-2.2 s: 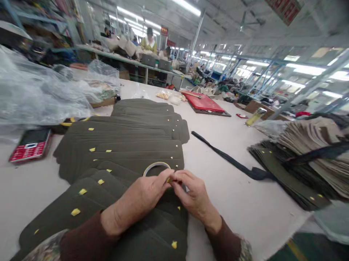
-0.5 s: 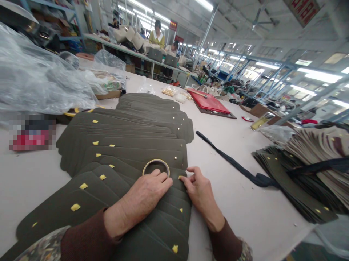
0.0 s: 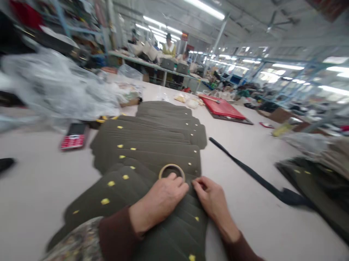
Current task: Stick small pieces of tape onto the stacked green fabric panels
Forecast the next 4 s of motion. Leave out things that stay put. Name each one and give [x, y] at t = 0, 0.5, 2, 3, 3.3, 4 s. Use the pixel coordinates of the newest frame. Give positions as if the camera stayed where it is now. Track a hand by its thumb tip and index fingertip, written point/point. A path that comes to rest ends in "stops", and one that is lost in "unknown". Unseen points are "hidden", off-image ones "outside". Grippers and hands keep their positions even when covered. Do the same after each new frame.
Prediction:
roll of yellow tape: [172, 175] [181, 177] [172, 173] [172, 173] [174, 169] [180, 176]
left hand: [188, 193]/[188, 195] [196, 195]/[201, 182] [184, 185]/[182, 187] [184, 184]/[183, 187] [184, 183]/[187, 183] [187, 188]/[189, 191]
right hand: [197, 184]/[195, 189] [200, 187]/[194, 186] [200, 185]/[199, 188] [197, 187]/[194, 190] [197, 193]/[195, 199] [200, 190]/[194, 193]

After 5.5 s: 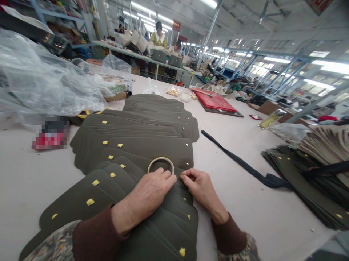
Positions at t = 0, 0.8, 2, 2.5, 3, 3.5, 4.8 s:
roll of yellow tape: [161, 170] [160, 169] [170, 157] [170, 157] [170, 162] [170, 164] [174, 162]
small yellow tape piece: hidden hidden hidden [191, 163] [188, 175] [186, 175] hidden
left hand: [169, 185]/[170, 188] [167, 184]/[170, 186] [177, 162]/[179, 169] [177, 172]/[178, 174] [177, 178]/[178, 179] [177, 178]/[178, 180] [182, 176]/[189, 166]
right hand: [183, 176]/[181, 180] [182, 176]/[180, 180] [188, 167]/[185, 169] [192, 162]/[191, 166] [191, 175]/[189, 179] [190, 177]/[186, 180] [194, 177]/[189, 173]

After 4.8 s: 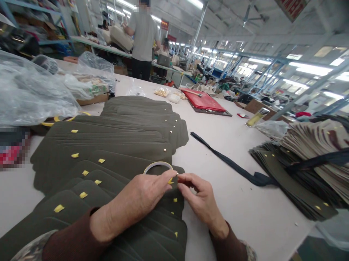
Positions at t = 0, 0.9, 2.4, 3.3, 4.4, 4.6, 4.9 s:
roll of yellow tape: [158, 173] [153, 172] [152, 170] [147, 170] [130, 166] [126, 171] [118, 167]
small yellow tape piece: hidden [182, 178] hidden hidden [165, 205] stops
left hand: [168, 188]/[175, 176] [163, 190]/[165, 193] [158, 185]/[162, 189] [158, 179]/[160, 177] [141, 179]/[142, 182] [137, 183]/[139, 186] [129, 182]/[133, 183]
right hand: [181, 187]/[176, 183] [183, 175]/[183, 180] [176, 183]/[175, 188] [170, 179]/[163, 181] [170, 180]/[169, 183] [168, 175]/[169, 178] [167, 173]/[168, 175]

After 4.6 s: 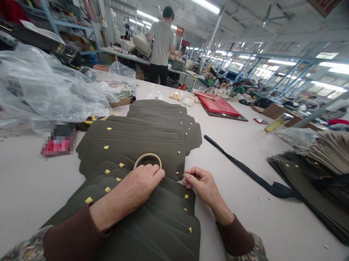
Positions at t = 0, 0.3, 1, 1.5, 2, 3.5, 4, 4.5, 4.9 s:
roll of yellow tape: [148, 165] [141, 161] [139, 167] [136, 171] [136, 171] [152, 169] [152, 171] [149, 172] [149, 172]
left hand: [157, 177]/[158, 180] [150, 175]/[153, 177] [144, 181]/[149, 183] [142, 186]/[144, 192] [140, 186]/[144, 192] [165, 184]/[171, 174] [164, 182]/[164, 187] [159, 189]/[160, 190] [158, 190]/[160, 192]
right hand: [185, 173]/[185, 176] [183, 171]/[184, 173] [177, 178]/[175, 180] [176, 187]/[173, 190] [175, 186]/[173, 179] [173, 182]/[166, 184] [170, 178]/[170, 184] [177, 174]/[177, 178] [176, 176]/[173, 177]

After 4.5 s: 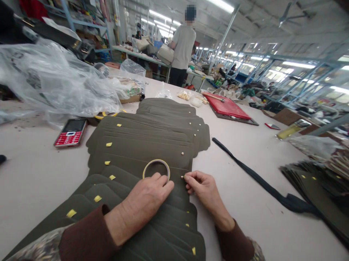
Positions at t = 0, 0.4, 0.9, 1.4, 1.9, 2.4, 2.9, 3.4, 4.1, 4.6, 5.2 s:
small yellow tape piece: [183, 177] [181, 177] hidden hidden hidden [180, 190] [180, 190] [180, 190] hidden hidden hidden
small yellow tape piece: hidden hidden hidden hidden hidden [185, 171] [179, 176] [180, 175] hidden hidden hidden
left hand: [166, 191]/[167, 192] [165, 192]/[167, 194] [166, 193]/[167, 195] [166, 185]/[176, 178] [169, 187]/[176, 179] [169, 182]/[170, 185] [165, 185]/[165, 186] [164, 185]/[165, 186] [165, 183]/[173, 179] [168, 184]/[174, 178] [169, 182]/[171, 187]
right hand: [185, 176]/[184, 180] [183, 178]/[180, 179] [185, 180]/[181, 180] [183, 188]/[181, 192] [179, 185]/[174, 187] [184, 170]/[184, 174] [182, 178]/[180, 181] [184, 178]/[183, 179] [182, 187]/[179, 192] [179, 183]/[172, 185] [177, 181]/[176, 183]

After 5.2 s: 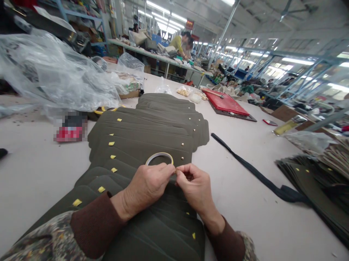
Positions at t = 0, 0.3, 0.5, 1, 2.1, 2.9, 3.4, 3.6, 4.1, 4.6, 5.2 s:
roll of yellow tape: [160, 163] [162, 164] [157, 159] [156, 163] [157, 162] [159, 165] [156, 151] [156, 150] [157, 154] [153, 162] [160, 156]
small yellow tape piece: hidden [189, 164] [183, 166] [180, 168] [177, 181] [177, 181] [177, 181] [177, 181] [177, 181] hidden hidden
small yellow tape piece: hidden hidden hidden hidden hidden hidden [181, 164] [178, 163] [180, 163] [179, 167] [179, 172]
left hand: [170, 173]/[171, 178] [171, 176]/[172, 180] [166, 173]/[167, 175] [164, 179]/[165, 182] [166, 172]/[173, 168] [169, 175]/[170, 181] [165, 162]/[168, 165] [166, 166]/[167, 167] [165, 166]/[166, 168] [169, 174]/[170, 176] [171, 167]/[176, 160]
right hand: [177, 172]/[176, 174] [186, 164]/[186, 166] [185, 164]/[184, 166] [181, 169]/[179, 172] [181, 177]/[178, 179] [177, 172]/[176, 176] [183, 164]/[181, 167] [182, 165]/[179, 169] [183, 165]/[183, 166] [179, 168]/[177, 172] [185, 163]/[183, 167]

